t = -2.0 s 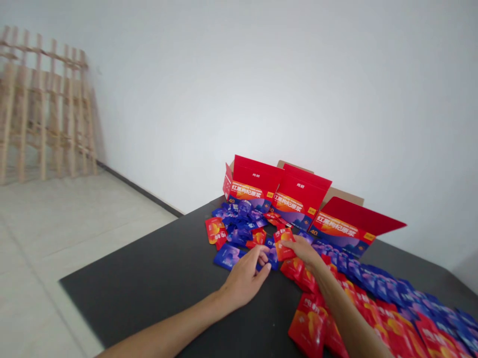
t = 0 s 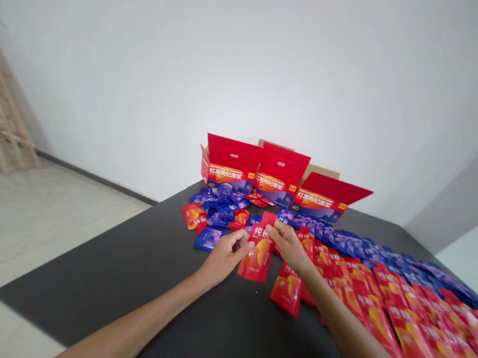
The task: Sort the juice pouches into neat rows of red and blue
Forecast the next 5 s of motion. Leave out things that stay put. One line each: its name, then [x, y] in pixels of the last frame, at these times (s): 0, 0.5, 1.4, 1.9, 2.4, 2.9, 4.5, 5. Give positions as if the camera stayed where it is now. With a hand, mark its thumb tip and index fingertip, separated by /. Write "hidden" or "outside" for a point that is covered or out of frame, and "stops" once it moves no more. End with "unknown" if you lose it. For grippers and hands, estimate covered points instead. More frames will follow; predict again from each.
red juice pouch: [258, 249] [271, 233] [271, 240] stops
blue juice pouch: [254, 221] [254, 221] [254, 221] [253, 222] [249, 245] [253, 263] [415, 245] [366, 248]
left hand: [255, 243]/[246, 253] [254, 248]/[254, 242] [247, 238]/[248, 233] [245, 234]/[244, 229] [252, 233]/[256, 234] [258, 245]/[260, 244] unknown
right hand: [269, 226]/[269, 238] [272, 221]/[273, 221] [249, 236]/[263, 219] [248, 222]/[253, 219] [254, 231]/[249, 235] [259, 241]/[255, 252] [409, 229]/[403, 234] [361, 234]/[365, 233]

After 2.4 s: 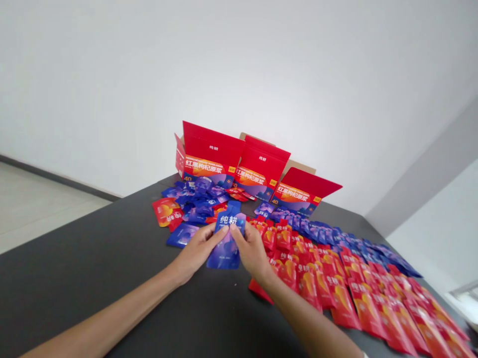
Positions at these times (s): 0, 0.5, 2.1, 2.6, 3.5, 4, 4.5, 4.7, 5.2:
blue juice pouch: [226, 239] [232, 257] [374, 231] [336, 236] hidden hidden hidden hidden hidden
blue juice pouch: hidden hidden hidden hidden hidden hidden hidden [229, 208] [225, 238]
left hand: [231, 228]/[235, 229] [236, 240]/[239, 238] unknown
right hand: [232, 226]/[228, 230] [237, 235]/[234, 246] [368, 218]/[363, 222] [331, 224]/[335, 224] [274, 212]/[272, 216] [217, 200]/[228, 196] unknown

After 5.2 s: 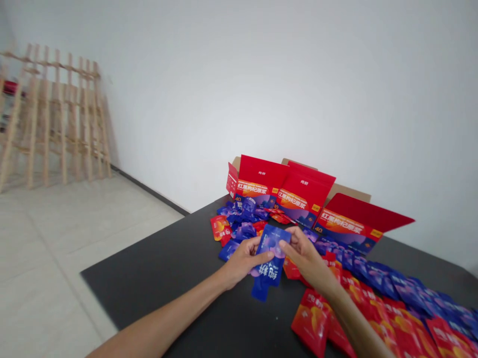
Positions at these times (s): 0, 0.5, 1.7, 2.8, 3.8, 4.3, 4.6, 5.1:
blue juice pouch: [270, 259] [277, 257] [281, 304] [278, 278] [271, 272] [312, 225] [306, 229] [298, 235]
left hand: [278, 256]/[279, 250] [280, 261]/[276, 262] [279, 266]/[262, 270] [277, 260]/[263, 265] [274, 254]/[268, 260] [272, 252]/[270, 247] [269, 255]/[270, 250] [269, 257]/[271, 250]
right hand: [282, 243]/[281, 240] [287, 246]/[284, 254] [273, 287]/[270, 292] [280, 255]/[274, 268] [278, 256]/[274, 262] [315, 212]/[315, 217] unknown

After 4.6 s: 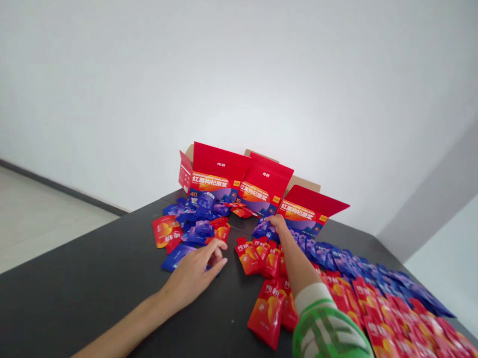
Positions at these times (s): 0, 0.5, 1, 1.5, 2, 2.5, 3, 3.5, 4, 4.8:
blue juice pouch: hidden hidden hidden hidden hidden [219, 196] [220, 267] [217, 290] stops
left hand: [224, 258]/[227, 252] [224, 260]/[228, 251] [220, 256]/[226, 248] [213, 254]/[222, 242] [213, 254]/[221, 242] [207, 241]/[212, 229] [232, 266]/[226, 272] [232, 262]/[228, 268] [231, 260]/[226, 273] [230, 260]/[223, 276]

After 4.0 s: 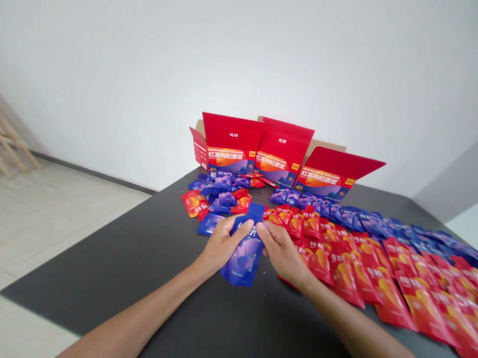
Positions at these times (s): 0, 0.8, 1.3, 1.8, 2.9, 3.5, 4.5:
blue juice pouch: [245, 248] [249, 246] [285, 195] hidden hidden hidden [268, 197]
blue juice pouch: hidden hidden hidden hidden hidden [245, 170] [251, 238]
left hand: [256, 223]/[252, 234] [255, 223]/[250, 237] [250, 215]/[248, 226] [255, 228]/[257, 219] [250, 223]/[255, 215] [247, 219]/[251, 213] [263, 231]/[263, 236]
right hand: [258, 226]/[259, 244] [253, 232]/[251, 243] [284, 183]/[284, 192] unknown

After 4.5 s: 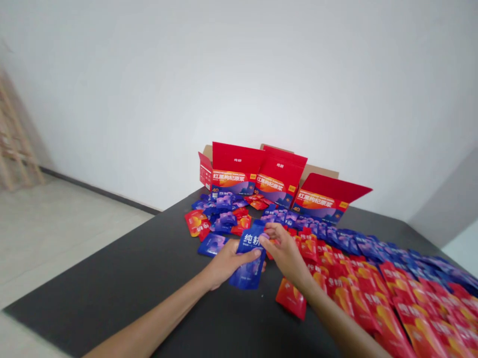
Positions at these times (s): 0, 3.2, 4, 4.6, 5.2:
blue juice pouch: hidden hidden [228, 227] [227, 222] [248, 241]
left hand: [261, 250]/[261, 255] [245, 235]/[247, 221] [216, 221]/[216, 214] [220, 215]/[223, 219] [255, 240]/[255, 241]
right hand: [261, 240]/[263, 234] [339, 217]/[333, 217] [230, 234]/[225, 217] [233, 219]/[234, 219] [256, 248]/[257, 245]

